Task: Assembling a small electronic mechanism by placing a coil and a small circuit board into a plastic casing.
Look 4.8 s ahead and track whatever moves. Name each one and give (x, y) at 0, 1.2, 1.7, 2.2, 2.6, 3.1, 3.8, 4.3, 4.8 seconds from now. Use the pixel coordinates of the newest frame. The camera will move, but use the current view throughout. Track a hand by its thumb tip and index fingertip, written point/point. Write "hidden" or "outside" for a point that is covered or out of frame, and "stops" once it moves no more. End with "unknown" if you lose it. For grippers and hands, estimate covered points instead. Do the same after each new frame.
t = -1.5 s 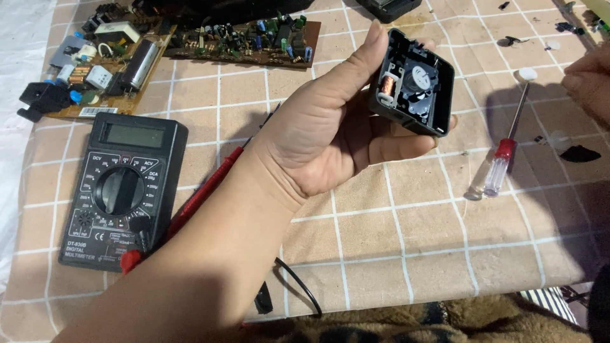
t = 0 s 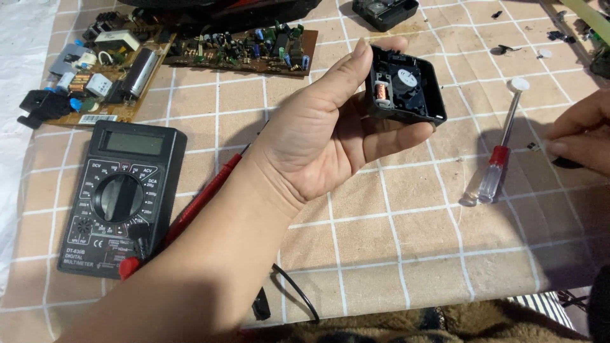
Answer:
black plastic mechanism casing with copper coil: (405, 87) (414, 90) (413, 92) (413, 91) (417, 96) (417, 97) (417, 99) (417, 99) (416, 94)
tiny dark rotor gear: (546, 144) (514, 79) (473, 75) (455, 71) (438, 59) (429, 58) (427, 65) (434, 59) (455, 67)
left hand: (366, 48)/(400, 50) (380, 53)/(412, 45) (379, 53)/(411, 50) (380, 54)/(413, 47) (388, 59)/(419, 45) (389, 59)/(420, 47) (383, 59)/(418, 53) stops
right hand: (550, 149)/(550, 132) (524, 79)/(513, 65) (479, 70)/(477, 60) (460, 64)/(465, 56) (444, 56)/(445, 50) (430, 62)/(436, 50) (426, 67)/(428, 48) (434, 54)/(428, 50) (462, 63)/(465, 53)

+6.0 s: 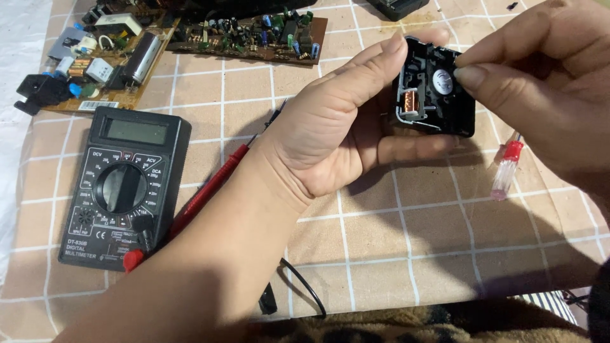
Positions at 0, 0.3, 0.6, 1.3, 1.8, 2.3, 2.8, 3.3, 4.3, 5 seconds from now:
black plastic mechanism casing with copper coil: (436, 88) (433, 90) (432, 95) (429, 106) (428, 107) (423, 105) (421, 111) (422, 111) (414, 111) (414, 111)
left hand: (401, 46)/(438, 41) (417, 62)/(436, 47) (428, 94)/(439, 55) (436, 107)/(448, 64) (430, 104)/(437, 68) (429, 99)/(420, 58) (418, 109)/(413, 76) (411, 126)/(408, 94) (401, 139)/(407, 94) (397, 146)/(404, 62)
right hand: (463, 69)/(469, 60) (459, 69)/(462, 61) (454, 69)/(457, 62) (452, 79)/(448, 78) (452, 75)/(449, 75) (425, 158)/(445, 32) (423, 154)/(441, 60) (418, 145)/(437, 70) (426, 157)/(442, 67) (429, 150)/(440, 66)

